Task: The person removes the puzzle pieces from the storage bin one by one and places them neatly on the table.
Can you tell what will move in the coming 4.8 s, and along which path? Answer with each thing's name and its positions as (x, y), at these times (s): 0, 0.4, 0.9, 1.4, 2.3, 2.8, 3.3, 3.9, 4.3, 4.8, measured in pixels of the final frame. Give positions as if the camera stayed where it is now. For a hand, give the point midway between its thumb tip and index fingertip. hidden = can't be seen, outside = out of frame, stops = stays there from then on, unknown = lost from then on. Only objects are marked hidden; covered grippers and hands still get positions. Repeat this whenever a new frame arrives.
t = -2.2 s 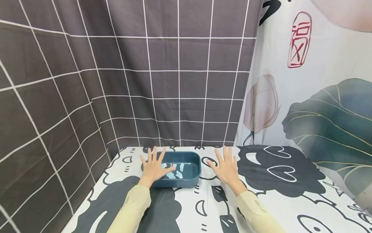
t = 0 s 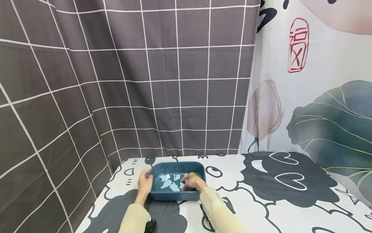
small light blue puzzle piece: (182, 185) (182, 187) (180, 187) (182, 186) (179, 182) (187, 170) (210, 167) (214, 181) (215, 184) (215, 185)
right hand: (183, 188) (185, 189) (182, 189) (183, 188) (179, 184) (190, 173) (212, 169) (220, 185) (220, 187) (218, 172)

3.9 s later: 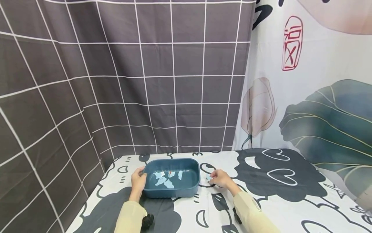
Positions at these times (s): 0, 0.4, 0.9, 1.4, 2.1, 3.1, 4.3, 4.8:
broad light blue puzzle piece: (169, 184) (169, 184) (169, 184) (169, 184) (169, 184) (168, 184) (170, 179) (172, 172)
right hand: (214, 181) (214, 184) (212, 169) (195, 162) (172, 180) (171, 185) (172, 180) (177, 172)

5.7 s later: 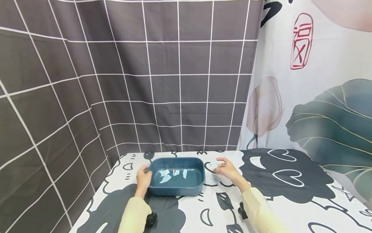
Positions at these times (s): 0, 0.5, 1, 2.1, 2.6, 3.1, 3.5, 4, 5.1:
broad light blue puzzle piece: (214, 164) (223, 177) (223, 180) stops
long light blue puzzle piece: (165, 179) (165, 179) (165, 179) (165, 179) (165, 179) (165, 179) (165, 180) (165, 180) (185, 168)
right hand: (218, 166) (228, 179) (229, 179) (186, 169) (170, 177) (169, 179) (169, 180) (171, 182) (192, 166)

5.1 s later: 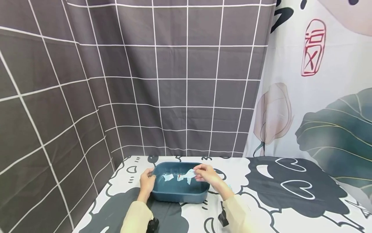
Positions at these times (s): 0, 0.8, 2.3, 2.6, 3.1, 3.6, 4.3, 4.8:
long light blue puzzle piece: (189, 174) (237, 182) (242, 192) stops
right hand: (197, 172) (244, 181) (202, 172) (193, 175) (192, 177) (191, 180) (190, 179) (188, 176)

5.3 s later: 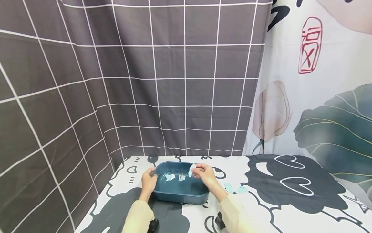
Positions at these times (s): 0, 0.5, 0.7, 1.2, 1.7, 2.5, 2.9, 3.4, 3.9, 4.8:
narrow light blue puzzle piece: (192, 170) (227, 171) (240, 174) (254, 185) (254, 190) stops
right hand: (196, 170) (230, 169) (243, 173) (260, 183) (261, 187) (230, 172) (208, 169) (189, 171) (185, 176) (183, 184)

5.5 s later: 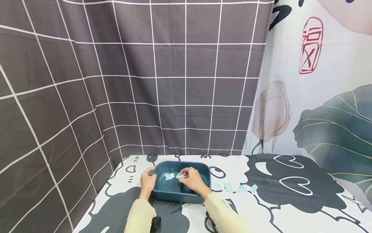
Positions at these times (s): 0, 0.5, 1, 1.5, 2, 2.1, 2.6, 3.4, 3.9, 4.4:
light blue puzzle piece with red patch: (181, 175) (195, 166) (215, 165) (239, 171) (260, 181) (261, 183) (262, 191) stops
right hand: (183, 178) (198, 169) (219, 168) (242, 174) (263, 182) (265, 184) (267, 193) (241, 178) (207, 174) (184, 178)

